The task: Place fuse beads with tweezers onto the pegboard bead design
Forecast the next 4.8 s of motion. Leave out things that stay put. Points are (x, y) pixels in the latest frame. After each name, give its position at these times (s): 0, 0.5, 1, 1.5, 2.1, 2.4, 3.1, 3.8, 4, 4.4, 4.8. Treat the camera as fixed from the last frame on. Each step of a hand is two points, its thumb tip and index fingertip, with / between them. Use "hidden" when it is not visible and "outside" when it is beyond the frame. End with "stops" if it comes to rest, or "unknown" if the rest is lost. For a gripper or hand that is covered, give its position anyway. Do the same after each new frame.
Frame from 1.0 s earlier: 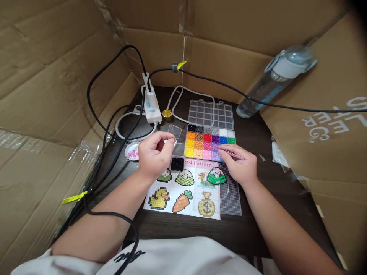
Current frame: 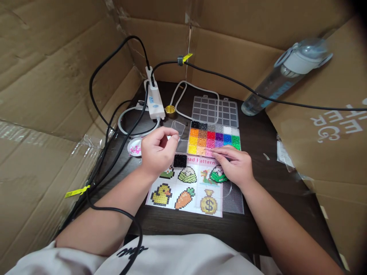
pink tweezers: (219, 154) (219, 152) (220, 153) (244, 167) (239, 182) (238, 182) (237, 182) (238, 182) (238, 182) (241, 179) (225, 153)
right hand: (214, 152)/(211, 153) (214, 152)/(211, 153) (215, 153)/(212, 152) (235, 168)/(235, 165) (229, 181)/(226, 181) (229, 182)/(226, 181) (228, 182)/(226, 181) (229, 181)/(226, 182) (229, 182)/(226, 182) (233, 181)/(232, 179) (217, 153)/(214, 153)

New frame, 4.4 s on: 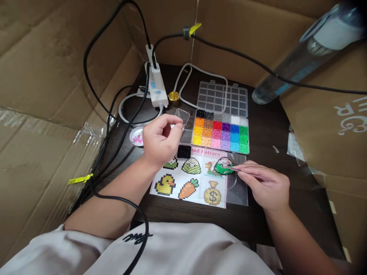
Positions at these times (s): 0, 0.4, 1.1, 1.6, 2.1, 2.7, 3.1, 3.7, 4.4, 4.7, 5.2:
pink tweezers: (248, 172) (232, 144) (224, 144) (224, 145) (224, 146) (245, 152) (248, 173) (244, 174) (250, 172) (240, 144) (226, 144)
right hand: (238, 173)/(238, 171) (223, 144)/(220, 144) (220, 144)/(217, 143) (217, 144)/(215, 144) (217, 145)/(215, 146) (234, 151)/(233, 149) (236, 172)/(235, 172) (234, 173)/(232, 173) (241, 171)/(240, 170) (230, 145)/(229, 143) (219, 144)/(218, 144)

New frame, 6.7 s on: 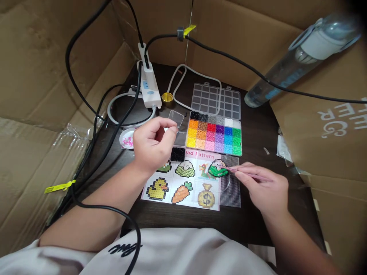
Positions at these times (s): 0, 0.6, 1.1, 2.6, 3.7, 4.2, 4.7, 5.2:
pink tweezers: (247, 173) (239, 178) (239, 179) (240, 179) stops
right hand: (235, 171)/(234, 171) (230, 177)/(228, 178) (229, 177)/(228, 178) (228, 178)/(227, 177) (229, 178)/(228, 178) stops

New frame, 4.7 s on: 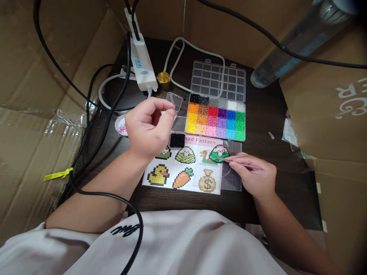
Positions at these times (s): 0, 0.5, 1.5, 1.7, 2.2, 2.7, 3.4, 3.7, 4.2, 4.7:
pink tweezers: (241, 163) (243, 162) (262, 153) (276, 147) (250, 135) (235, 136) (225, 129) (222, 132) stops
right hand: (230, 162)/(229, 162) (232, 162)/(232, 162) (251, 152)/(254, 146) (259, 145)/(263, 141) (238, 134)/(238, 130) (228, 135)/(224, 134) (217, 128)/(213, 128) (215, 130)/(211, 130) stops

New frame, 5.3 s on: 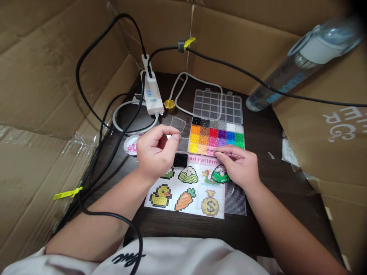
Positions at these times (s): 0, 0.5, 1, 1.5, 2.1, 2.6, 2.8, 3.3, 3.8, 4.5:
pink tweezers: (224, 153) (222, 152) (222, 153) (266, 172) (250, 189) stops
left hand: (177, 135)/(179, 136) (177, 136)/(180, 137) (176, 135)/(179, 136) (177, 135)/(180, 135) (178, 135)/(181, 136) (179, 135)/(181, 136) (179, 135)/(181, 136) (173, 130)/(180, 137) (189, 134)/(161, 155) (188, 135)/(160, 156)
right hand: (216, 152)/(214, 151) (215, 152)/(213, 152) (216, 152)/(213, 151) (252, 169)/(254, 169) (240, 187)/(239, 187) stops

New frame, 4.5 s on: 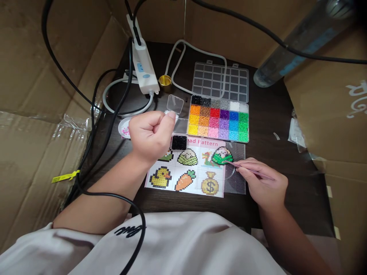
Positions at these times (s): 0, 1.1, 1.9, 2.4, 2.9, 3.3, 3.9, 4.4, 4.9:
left hand: (182, 111)/(153, 138) (181, 113)/(153, 138) (166, 111)/(151, 137) (183, 112)/(153, 137) (177, 110)/(155, 135) (167, 107)/(156, 133) (168, 107)/(157, 134) (171, 109)/(159, 136) (158, 104)/(153, 135)

